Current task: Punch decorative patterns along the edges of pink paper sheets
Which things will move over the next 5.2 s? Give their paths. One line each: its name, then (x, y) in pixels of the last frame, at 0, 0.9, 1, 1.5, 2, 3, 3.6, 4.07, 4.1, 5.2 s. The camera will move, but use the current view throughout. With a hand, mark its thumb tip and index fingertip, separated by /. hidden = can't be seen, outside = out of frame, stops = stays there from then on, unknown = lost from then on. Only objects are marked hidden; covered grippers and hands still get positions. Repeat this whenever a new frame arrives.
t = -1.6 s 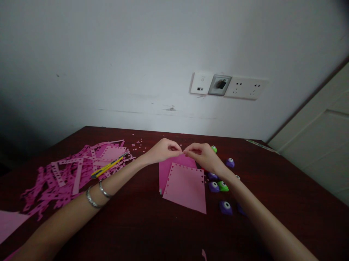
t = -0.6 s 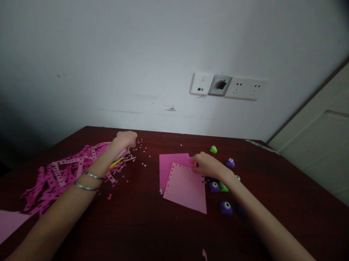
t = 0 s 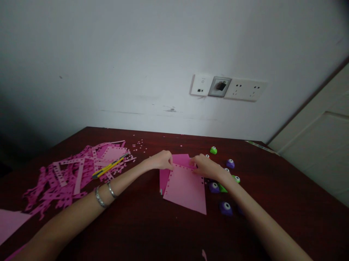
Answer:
right hand: (197, 169)/(193, 169) (183, 163)/(178, 154) (183, 162)/(178, 155) (183, 158)/(180, 155) (181, 161)/(178, 154) (181, 162)/(178, 154) (183, 165)/(179, 155) (184, 163)/(180, 155) (184, 163)/(180, 154) (183, 163)/(180, 150)

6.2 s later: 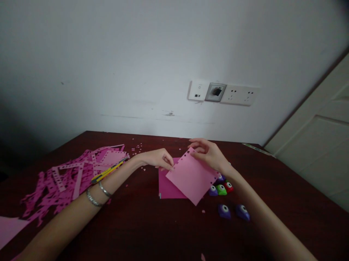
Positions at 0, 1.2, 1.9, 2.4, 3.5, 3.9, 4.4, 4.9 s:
light pink sheet with punched edges: (193, 176) (183, 151) (184, 177) (185, 170) (176, 176) (174, 177) (182, 170) (181, 175)
left hand: (175, 171)/(173, 171) (181, 146)/(181, 150) (184, 153)/(184, 156) (184, 155)/(185, 152) (177, 163)/(186, 157) (179, 160)/(187, 157) (185, 163)/(187, 163) (184, 165)/(184, 166)
right hand: (191, 153)/(189, 142) (189, 153)/(184, 150) (189, 154)/(186, 155) (189, 153)/(185, 156) (188, 167)/(187, 174) (188, 169)/(186, 174) (190, 161)/(186, 166) (188, 164)/(185, 169)

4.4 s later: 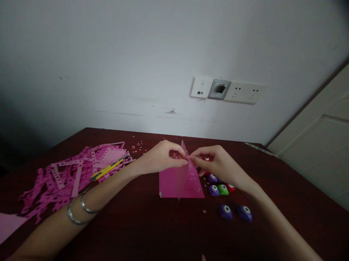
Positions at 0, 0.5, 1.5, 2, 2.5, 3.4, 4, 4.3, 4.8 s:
light pink sheet with punched edges: (184, 169) (183, 174) (179, 168) (181, 166) (182, 159) (186, 142) (182, 139) (183, 146) (183, 167)
left hand: (187, 162)/(189, 162) (186, 164)/(186, 165) (159, 157)/(160, 160) (128, 157)/(127, 155) (166, 140)/(167, 141) (171, 143)/(168, 146) (167, 139)/(164, 144) (165, 135)/(168, 133) (170, 153)/(174, 152)
right hand: (193, 160)/(189, 165) (191, 163)/(187, 168) (193, 157)/(188, 163) (201, 154)/(197, 158) (204, 151)/(199, 153) (209, 143)/(204, 138) (201, 145)/(200, 146) (202, 148)/(200, 149) (201, 157)/(198, 159)

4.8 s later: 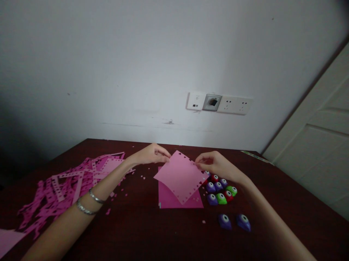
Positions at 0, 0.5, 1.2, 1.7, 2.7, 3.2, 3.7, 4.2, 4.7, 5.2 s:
light pink sheet with punched edges: (182, 176) (175, 143) (182, 146) (190, 141) (216, 164) (213, 163) (199, 162) (193, 157) (181, 163) (179, 160)
dark pink paper stack: (176, 196) (176, 196) (176, 196) (176, 196) (182, 198) (182, 202) (168, 203) hidden (167, 199) (172, 195)
left hand: (169, 162)/(173, 161) (164, 146)/(164, 149) (175, 158)/(174, 159) (170, 159)/(172, 152) (169, 181)/(166, 171) (168, 176)/(168, 172) unknown
right hand: (198, 166)/(195, 168) (203, 148)/(201, 146) (193, 154)/(194, 155) (200, 151)/(200, 152) (234, 179)/(232, 179) (232, 178)/(231, 177) (217, 176)/(216, 175) (211, 171)/(209, 169) (196, 170)/(198, 172) (188, 165)/(189, 164)

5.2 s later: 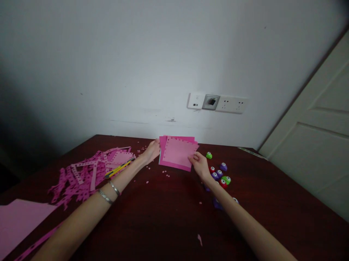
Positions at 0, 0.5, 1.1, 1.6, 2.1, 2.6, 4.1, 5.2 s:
light pink sheet with punched edges: (180, 152) (179, 157) (199, 143) (213, 144) (220, 141) (220, 146) (197, 216) (181, 222)
dark pink paper stack: (176, 153) (178, 157) (200, 142) (214, 143) (220, 140) (221, 145) (197, 214) (181, 220)
left hand: (164, 142)/(169, 141) (169, 155)/(168, 147) outside/(232, 250) (169, 178)/(169, 165) (203, 204)/(206, 185) (206, 198)/(210, 184) (184, 171)/(187, 160) (173, 159)/(175, 156)
right hand: (188, 156)/(189, 156) (188, 164)/(188, 154) (211, 148)/(212, 143) (224, 151)/(226, 146) (229, 149)/(232, 144) (231, 152)/(232, 146) (207, 202)/(201, 195) (220, 210)/(235, 185)

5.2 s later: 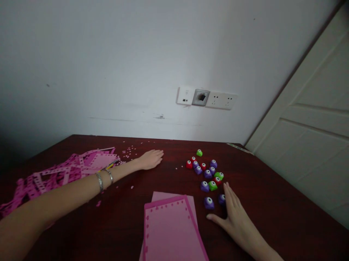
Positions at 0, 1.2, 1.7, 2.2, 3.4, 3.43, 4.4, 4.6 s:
purple craft punch: (222, 199) (220, 191) stops
purple craft punch: (195, 165) (196, 164) (193, 149) (182, 151) (182, 157) stops
red craft punch: (189, 165) (189, 165) (189, 165) (189, 165) (185, 148) (186, 148) (173, 151) (171, 151)
red craft punch: (193, 159) (193, 159) (193, 159) (193, 159) (194, 151) (194, 151) (192, 160) (192, 160)
red craft punch: (203, 167) (203, 167) (202, 158) (204, 157) (202, 161) stops
left hand: (161, 160)/(164, 155) (196, 165)/(197, 163) (191, 147)/(192, 150) (183, 151)/(184, 151) (182, 148)/(186, 150) (182, 148)/(186, 150) (197, 152)/(198, 146) (200, 155)/(200, 153)
right hand: (211, 212)/(225, 183) (211, 167)/(206, 165) (204, 157)/(201, 155) (205, 155)/(203, 152) (198, 150)/(191, 147) (198, 150)/(190, 148) (210, 160)/(208, 156) (213, 164)/(210, 161)

